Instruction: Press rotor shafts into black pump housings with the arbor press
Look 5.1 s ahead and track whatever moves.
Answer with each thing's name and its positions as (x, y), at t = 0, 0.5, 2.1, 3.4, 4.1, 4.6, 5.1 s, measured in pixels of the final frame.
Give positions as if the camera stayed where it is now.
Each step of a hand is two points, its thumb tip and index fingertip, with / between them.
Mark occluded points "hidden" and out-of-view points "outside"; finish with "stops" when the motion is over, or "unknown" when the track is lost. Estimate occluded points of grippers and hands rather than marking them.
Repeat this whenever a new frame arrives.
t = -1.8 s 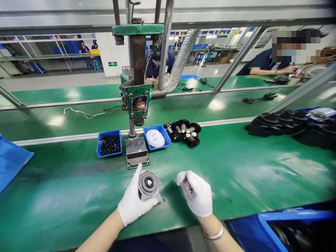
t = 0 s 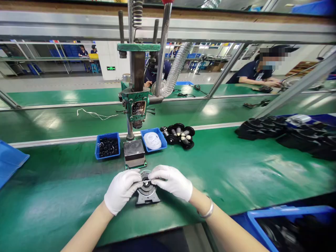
black pump housing with rotor: (146, 188) (147, 189) (146, 184) (145, 184) (138, 187) stops
black pump cover with spout: hidden hidden hidden (166, 177) (142, 178) stops
left hand: (141, 184)/(143, 182) (138, 188)/(141, 189) (150, 194)/(137, 165) (146, 204)/(136, 166) (146, 202)/(141, 169) (146, 201)/(143, 172) (146, 200)/(138, 166)
right hand: (150, 180)/(148, 181) (148, 206)/(152, 193) unknown

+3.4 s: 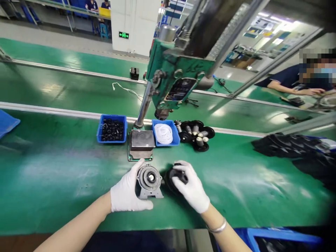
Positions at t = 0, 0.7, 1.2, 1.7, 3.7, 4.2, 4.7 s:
black pump housing with rotor: (150, 181) (142, 184) (142, 184) (141, 184) (151, 136) (150, 137) (150, 141)
black pump cover with spout: (175, 179) (149, 177) (149, 178) (149, 177) (154, 125) (154, 127) (153, 131)
press lever with red knob: hidden hidden hidden hidden (277, 90) (264, 107) (301, 57)
left hand: (149, 204)/(143, 159) (150, 203)/(149, 165) (150, 202)/(150, 169) (149, 199)/(146, 161) (154, 145)/(152, 117) (154, 148)/(150, 118) (155, 158)/(151, 122)
right hand: (174, 179)/(174, 171) (147, 177)/(149, 163) stops

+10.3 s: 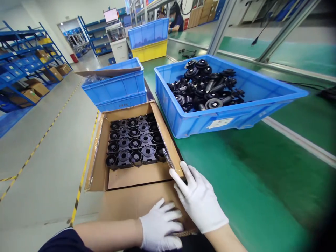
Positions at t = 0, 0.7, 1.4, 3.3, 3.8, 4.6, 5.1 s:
cardboard box: (135, 160) (136, 167) (137, 167) (131, 164) (132, 170) (132, 167) (132, 165)
bunch of black pump housings: (119, 153) (121, 152) (119, 151) outside outside stops
bunch of black pump housings: (147, 147) (147, 147) (147, 147) (147, 147) (146, 156) (145, 153) (145, 152)
left hand: (182, 246)/(183, 228) (126, 151)/(125, 145) (124, 151)/(121, 145) outside (148, 148)/(145, 142) (149, 145)/(145, 141) (149, 146)/(145, 141)
right hand: (180, 182)/(174, 170) (178, 192)/(174, 180) (180, 191)/(177, 183) (180, 189)/(176, 182) (184, 189)/(179, 184) stops

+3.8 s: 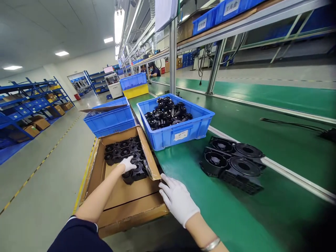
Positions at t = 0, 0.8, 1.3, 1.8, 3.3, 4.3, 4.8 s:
cardboard box: (122, 181) (122, 177) (122, 176) (122, 176) (131, 169) (130, 169) (127, 168)
bunch of black pump housings: (134, 170) (136, 170) (135, 168) (135, 169) (196, 164) (201, 159) (201, 159)
left hand: (135, 163)/(133, 158) (138, 162)/(135, 158) (138, 162)/(135, 159) (138, 163)/(135, 160) (200, 162)/(203, 147) unknown

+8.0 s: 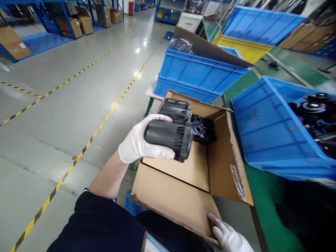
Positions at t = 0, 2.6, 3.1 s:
bunch of black pump housings: (171, 132) outside outside
left hand: (177, 159)/(170, 122) outside unknown

